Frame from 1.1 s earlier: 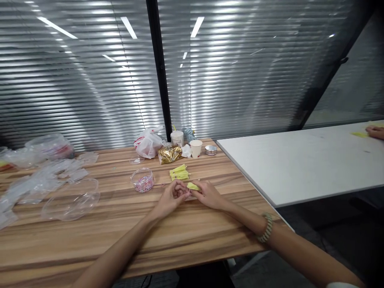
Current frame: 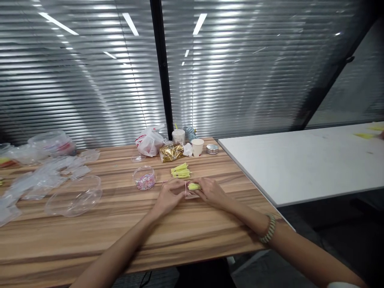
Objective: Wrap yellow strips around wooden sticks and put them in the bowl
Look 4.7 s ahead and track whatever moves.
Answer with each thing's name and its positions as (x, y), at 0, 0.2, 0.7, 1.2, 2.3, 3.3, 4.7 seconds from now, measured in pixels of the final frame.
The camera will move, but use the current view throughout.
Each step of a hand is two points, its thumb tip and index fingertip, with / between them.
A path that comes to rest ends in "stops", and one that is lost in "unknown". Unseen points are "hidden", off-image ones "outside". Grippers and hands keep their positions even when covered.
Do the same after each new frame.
small bundle of yellow strips: (194, 186) (191, 183) (188, 190) (185, 193) (190, 188) (189, 188) (187, 183)
left hand: (190, 192)/(191, 183) (189, 190)/(189, 180) (190, 194)/(190, 186) (192, 196)/(190, 192) (187, 186)/(189, 191) (187, 185)/(190, 187) (184, 183)/(183, 181)

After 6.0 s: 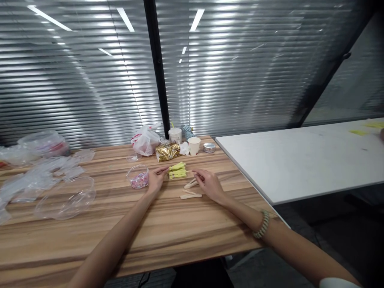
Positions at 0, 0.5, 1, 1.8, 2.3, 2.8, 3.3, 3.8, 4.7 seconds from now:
bunch of pale wooden sticks: (191, 190) (191, 190) (191, 190) (190, 192) (187, 178) (188, 180) (187, 184) (185, 187) (184, 184)
left hand: (171, 170)/(170, 167) (170, 171)/(169, 169) (171, 175)/(172, 174) (188, 195)/(191, 194) (184, 182)/(183, 185) (188, 182)/(189, 182) (188, 184)/(188, 188) (189, 187)/(185, 188) (185, 182)/(185, 181)
right hand: (196, 176)/(191, 172) (197, 176)/(191, 172) (193, 183)/(189, 179) (194, 184)/(193, 185) (195, 177)/(193, 178) (190, 177)/(188, 176) (187, 182)/(183, 183) (187, 186)/(181, 190) (190, 185)/(182, 183)

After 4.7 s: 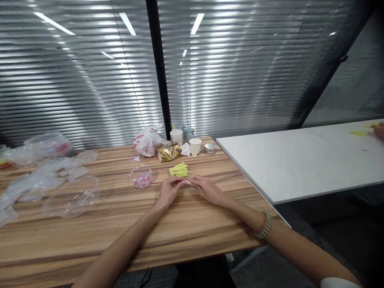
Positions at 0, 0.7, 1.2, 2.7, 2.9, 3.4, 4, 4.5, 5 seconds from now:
bunch of pale wooden sticks: (187, 182) (187, 184) (189, 187) (189, 189) (190, 189) (190, 186) (195, 174) (197, 173) (194, 177)
left hand: (187, 182)/(187, 181) (187, 183)/(186, 183) (184, 183)/(185, 183) (189, 187)/(190, 189) (189, 187)/(189, 188) (166, 172)/(170, 171) (163, 183)/(165, 184) (166, 179)/(170, 180) (187, 185)/(186, 186)
right hand: (192, 185)/(183, 183) (189, 185)/(182, 180) (191, 188)/(187, 197) (190, 192)/(191, 201) (190, 191)/(193, 199) (191, 188)/(192, 194) (195, 177)/(195, 183) (197, 174)/(196, 179) (192, 182)/(189, 179)

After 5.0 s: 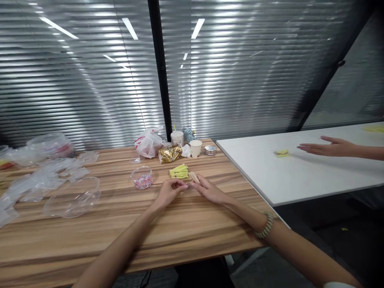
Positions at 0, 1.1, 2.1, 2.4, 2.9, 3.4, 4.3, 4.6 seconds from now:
bunch of pale wooden sticks: (194, 178) (193, 179) (192, 182) (189, 183) (187, 187) (193, 176) (187, 189) (188, 187)
left hand: (188, 186)/(187, 187) (194, 191)/(194, 192) (192, 189)/(191, 184) (190, 187)/(189, 179) (194, 191)/(193, 190) (195, 188)/(199, 190) (188, 184)/(188, 187) (188, 182)/(189, 186)
right hand: (193, 183)/(189, 179) (191, 184)/(188, 182) (192, 187)/(190, 180) (193, 187)/(188, 184) (193, 190)/(191, 188) (197, 180)/(195, 181) (195, 190)/(190, 187) (195, 187)/(190, 184)

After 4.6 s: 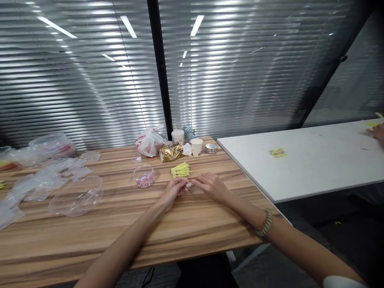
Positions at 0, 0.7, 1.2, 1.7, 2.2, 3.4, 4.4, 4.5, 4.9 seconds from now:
bunch of pale wooden sticks: (188, 185) (187, 182) (188, 179) (188, 182) (189, 182) (189, 176) (181, 164) stops
left hand: (189, 180)/(189, 184) (191, 183)/(187, 181) (187, 179)/(187, 182) (184, 178)/(184, 185) (184, 178)/(183, 187) (182, 177)/(182, 179) (166, 170)/(168, 170) stops
right hand: (196, 185)/(191, 182) (195, 186)/(191, 183) (194, 183)/(190, 179) (193, 187)/(187, 181) (195, 184)/(189, 179) (196, 175)/(194, 178) (188, 162)/(187, 162) stops

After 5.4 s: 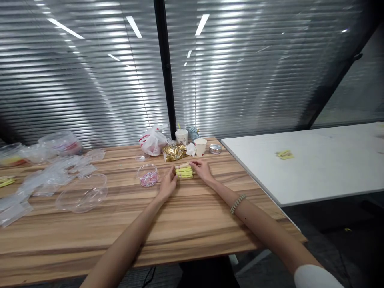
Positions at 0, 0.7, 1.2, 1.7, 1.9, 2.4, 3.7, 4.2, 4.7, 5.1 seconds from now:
right hand: (190, 162)/(189, 162) (184, 172)/(183, 163) (186, 179)/(182, 165) (188, 176)/(183, 165) (189, 175)/(183, 165) (187, 178)/(184, 164) (215, 151)/(213, 147) (274, 162)/(278, 160) (274, 155)/(277, 150) (276, 156)/(276, 154)

